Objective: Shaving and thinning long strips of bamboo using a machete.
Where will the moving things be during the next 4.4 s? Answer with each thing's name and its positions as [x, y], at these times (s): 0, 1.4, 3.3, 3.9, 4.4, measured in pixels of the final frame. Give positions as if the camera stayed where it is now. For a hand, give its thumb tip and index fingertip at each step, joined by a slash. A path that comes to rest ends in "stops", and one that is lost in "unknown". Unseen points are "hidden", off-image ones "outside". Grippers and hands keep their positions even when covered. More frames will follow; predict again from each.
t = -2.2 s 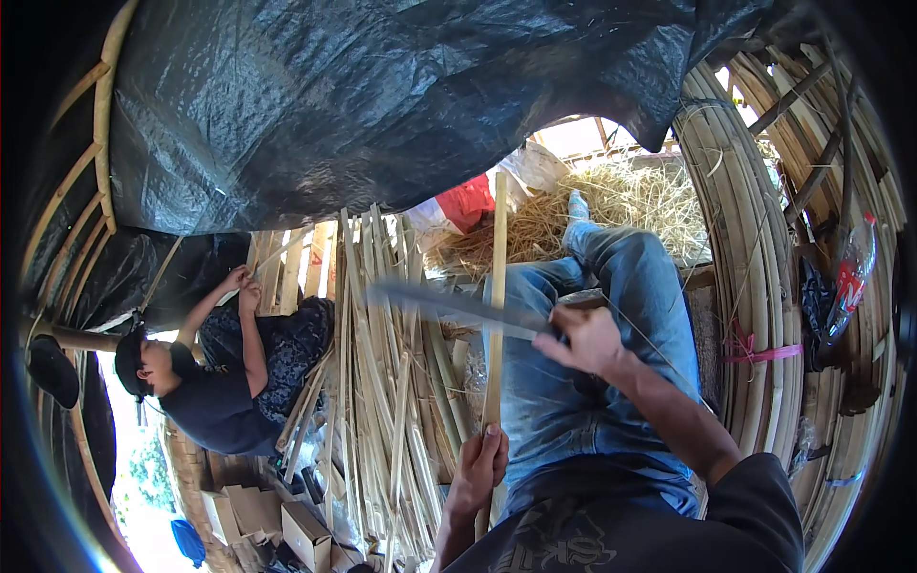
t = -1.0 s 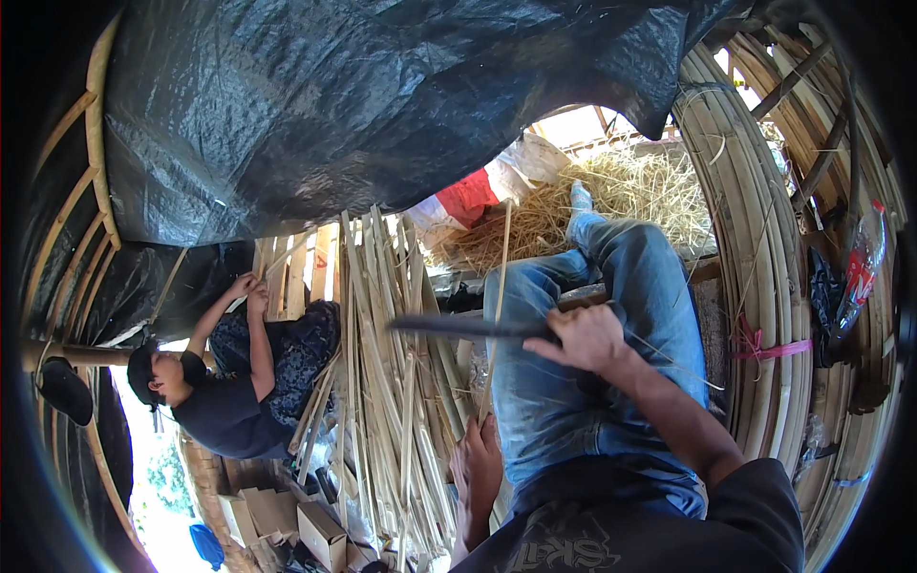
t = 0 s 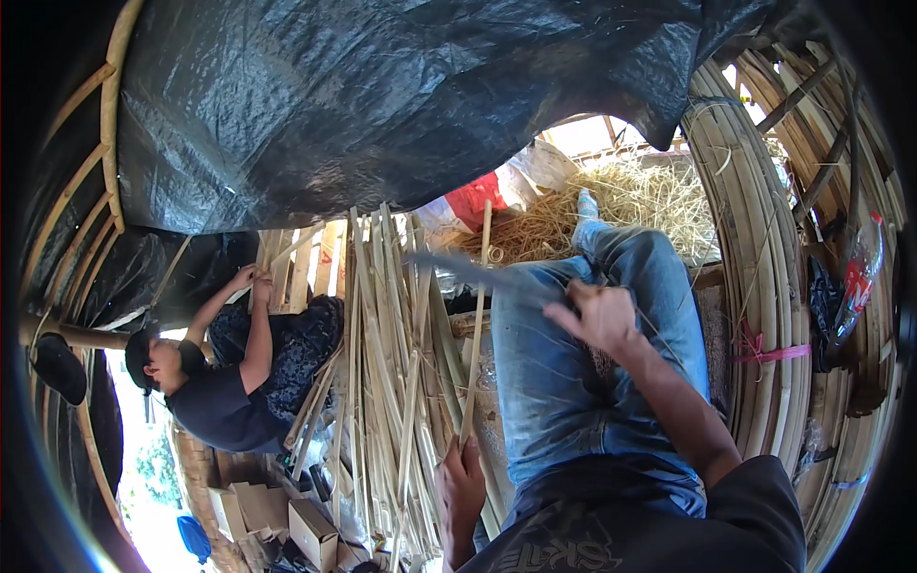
machete: [502, 282] [558, 429] [552, 427] [552, 427] [563, 421]
long bamboo strip: [474, 351] [424, 361] [431, 374] [474, 367] [471, 358]
left hand: [471, 441]/[465, 441] [459, 417]/[470, 407] [466, 429]/[474, 420] [493, 421]/[500, 415] [495, 420]/[506, 413]
right hand: [549, 310]/[579, 298] [615, 422]/[613, 385] [508, 269]/[504, 261] [614, 396]/[605, 377] [590, 425]/[586, 392]

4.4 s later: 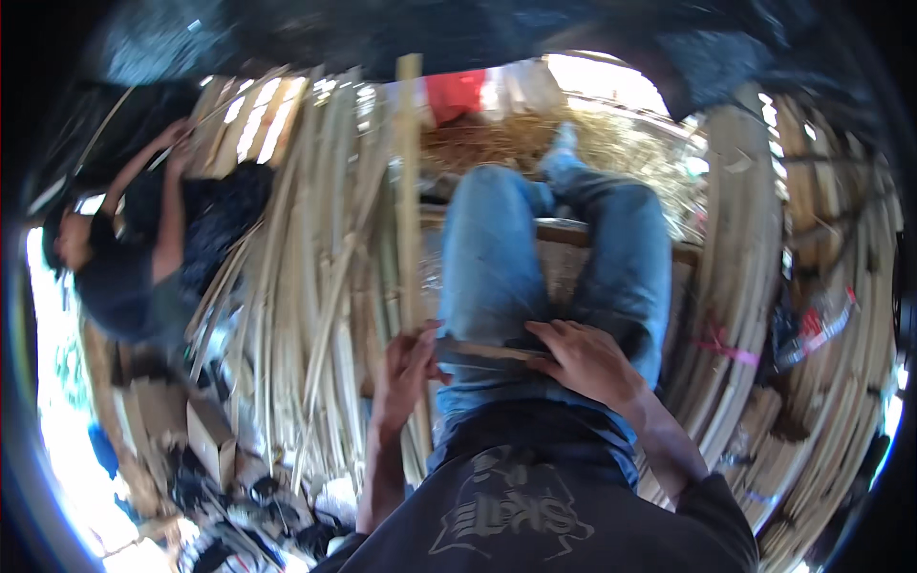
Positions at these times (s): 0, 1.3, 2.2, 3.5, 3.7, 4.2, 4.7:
machete: [509, 352] [534, 198] [411, 303] [444, 288] [450, 301] [506, 185] [607, 124]
long bamboo strip: [410, 258] [400, 260] [443, 265] [493, 249] [491, 252] [510, 251] [521, 263]
left hand: [427, 337]/[437, 330] [430, 339]/[428, 326] [429, 330]/[448, 332] [466, 342]/[474, 349] [465, 345]/[474, 353] [471, 353]/[478, 360] [475, 363]/[482, 369]
right hand: [533, 361]/[534, 324] [576, 288]/[585, 247] [469, 330]/[474, 288] [495, 323]/[535, 296] [501, 321]/[541, 293] [542, 257]/[579, 237] [614, 196]/[636, 199]

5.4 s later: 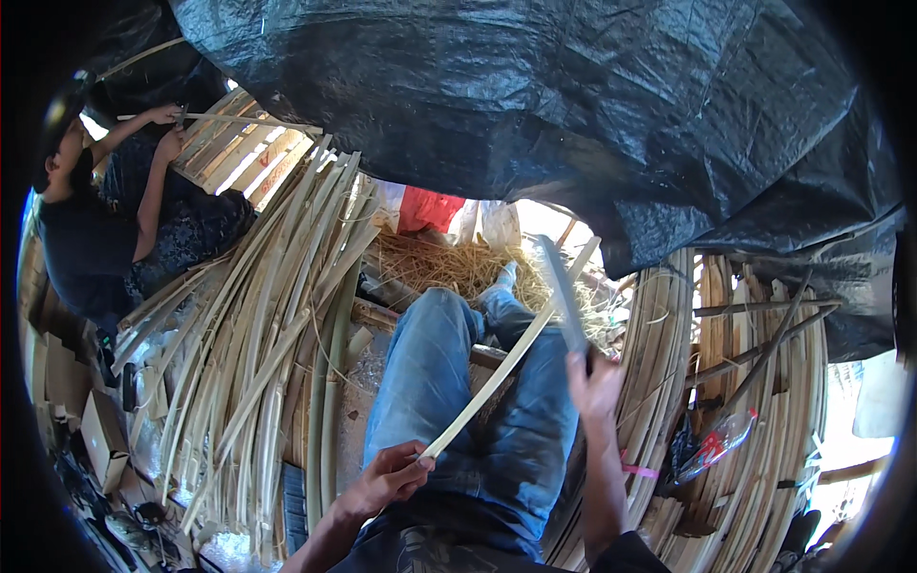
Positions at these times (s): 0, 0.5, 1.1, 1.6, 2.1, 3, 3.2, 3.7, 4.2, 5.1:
machete: [566, 305] [614, 270] [578, 284] [603, 316] [635, 344] [618, 344] [566, 337] [527, 274] [450, 274] [368, 380]
long bamboo strip: [499, 375] [502, 370] [491, 372] [446, 353] [435, 366] [422, 362] [420, 358] [460, 362] [425, 346] [423, 377]
left hand: [429, 458]/[430, 468] [429, 456]/[430, 466] [424, 451]/[419, 480] [391, 414]/[414, 453] [385, 408]/[418, 444] [411, 443]/[407, 413] [406, 438]/[404, 405] [434, 452]/[434, 422] [402, 420]/[409, 423] [396, 421]/[390, 415]
right hand: [563, 353]/[580, 357] [606, 328]/[599, 349] [579, 330]/[585, 343] [610, 353]/[585, 381] [584, 401]/[559, 402] [562, 413]/[547, 433] [525, 417]/[520, 423] [458, 371]/[459, 368] [464, 369]/[455, 382] [409, 419]/[436, 419]

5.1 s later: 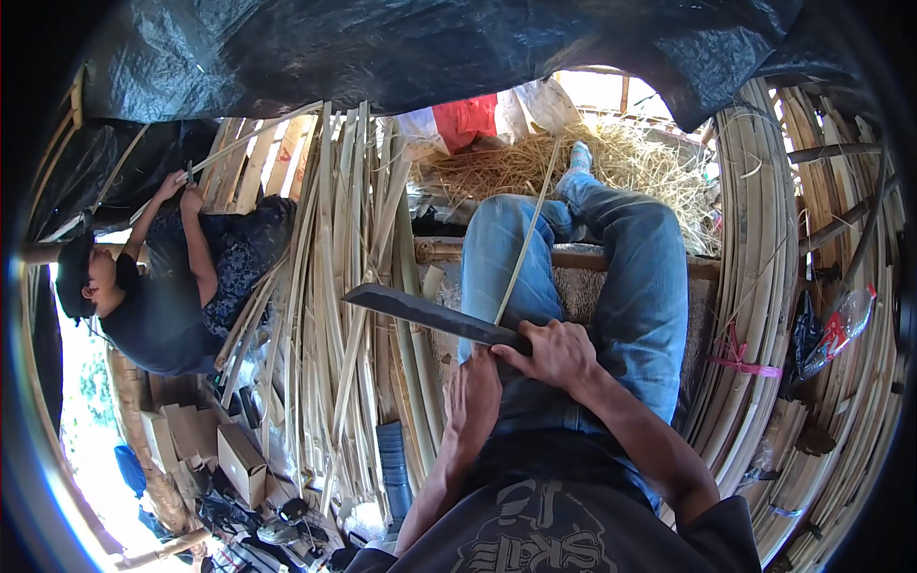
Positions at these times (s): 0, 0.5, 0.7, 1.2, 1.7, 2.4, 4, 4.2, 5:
machete: [447, 319] [448, 330] [443, 338] [447, 337] [449, 338] [448, 357] [708, 181] [646, 176] [655, 160]
long bamboo strip: [506, 298] [499, 305] [496, 306] [497, 312] [498, 305] [493, 327] [490, 358] [500, 332] [493, 312]
left hand: [486, 354]/[481, 348] [479, 381]/[470, 381] [482, 364]/[474, 357] [479, 381]/[468, 371] [481, 362]/[472, 354] [476, 395]/[467, 392] [447, 467]/[453, 487] [463, 437]/[466, 465] [468, 404]/[477, 430]
right hand: [497, 349]/[531, 340] [502, 353]/[536, 343] [497, 365]/[532, 352] [501, 358]/[542, 352] [501, 362]/[540, 352] [506, 375]/[538, 353] [690, 169]/[701, 206] [667, 235]/[668, 211] [680, 234]/[666, 205]

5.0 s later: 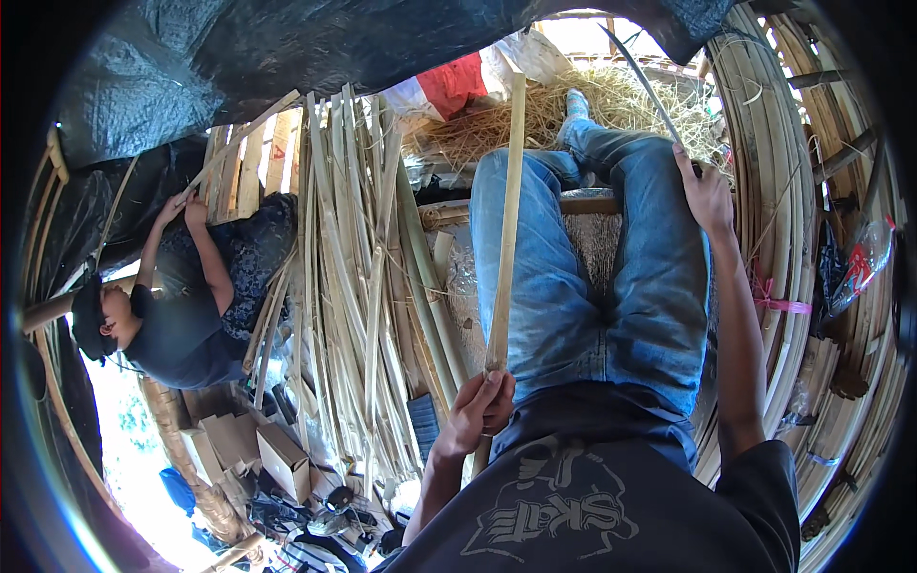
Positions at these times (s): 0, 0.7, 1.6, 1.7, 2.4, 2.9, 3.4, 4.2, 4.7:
machete: [652, 97] [516, 219] [461, 263] [456, 261] [461, 260] [459, 298] stops
long bamboo strip: [506, 272] [521, 262] [497, 240] [492, 236] [501, 238] [498, 263] [503, 259] [503, 263] [505, 271]
left hand: [493, 369]/[506, 395] [505, 344]/[518, 368] [493, 315]/[491, 319] [491, 306]/[489, 311] [500, 297]/[493, 299] [495, 331]/[492, 337] [504, 329]/[495, 328] [500, 335]/[487, 319] [493, 355]/[484, 350]
right hand: [690, 171]/[670, 142] [583, 285]/[587, 296] [522, 296]/[548, 280] [518, 288]/[541, 268] [517, 288]/[554, 267] [519, 312]/[549, 283] [521, 319]/[556, 292] [517, 327]/[554, 307] [516, 321]/[556, 301]

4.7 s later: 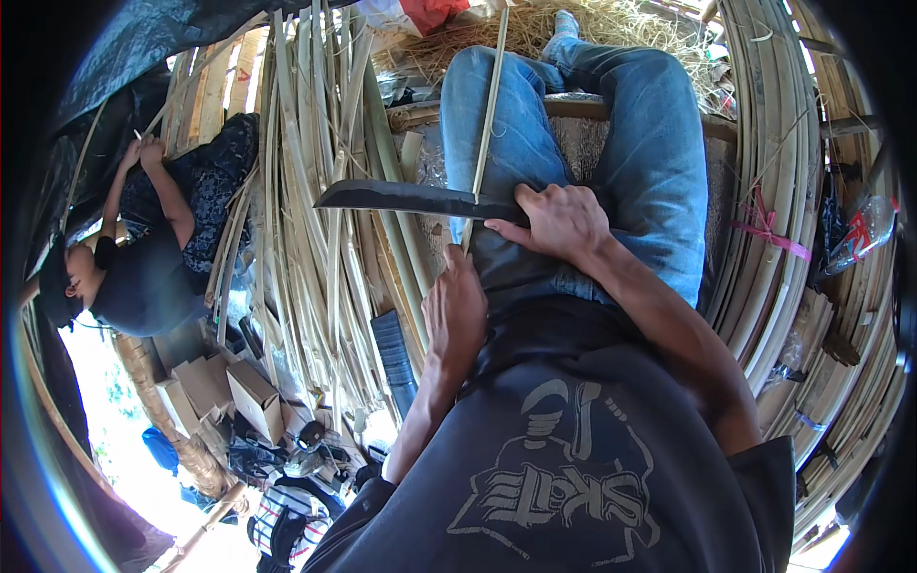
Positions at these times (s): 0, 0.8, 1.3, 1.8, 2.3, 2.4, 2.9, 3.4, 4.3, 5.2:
machete: [433, 201] [432, 208] [432, 211] [434, 191] [470, 55] outside outside [466, 68] [499, 51] [493, 35]
long bamboo strip: [480, 172] [481, 170] [478, 193] [479, 213] [478, 229] [475, 245] [471, 209] [464, 207] [447, 224] [430, 196]
left hand: [466, 265]/[455, 259] [473, 251]/[462, 243] [466, 298]/[458, 301] [469, 315]/[462, 314] [456, 358]/[454, 361] [445, 385]/[447, 391] [452, 337]/[457, 364] [451, 326]/[452, 328] [444, 318]/[456, 346] [433, 288]/[453, 298]
right hand: [492, 226]/[537, 207] [496, 227]/[538, 208] [498, 231]/[539, 210] [501, 216]/[542, 196] [526, 63]/[562, 57] [549, 15]/[590, 38] [569, 3]/[587, 52] [514, 90]/[556, 88] [525, 66]/[563, 72] [525, 55]/[561, 60]

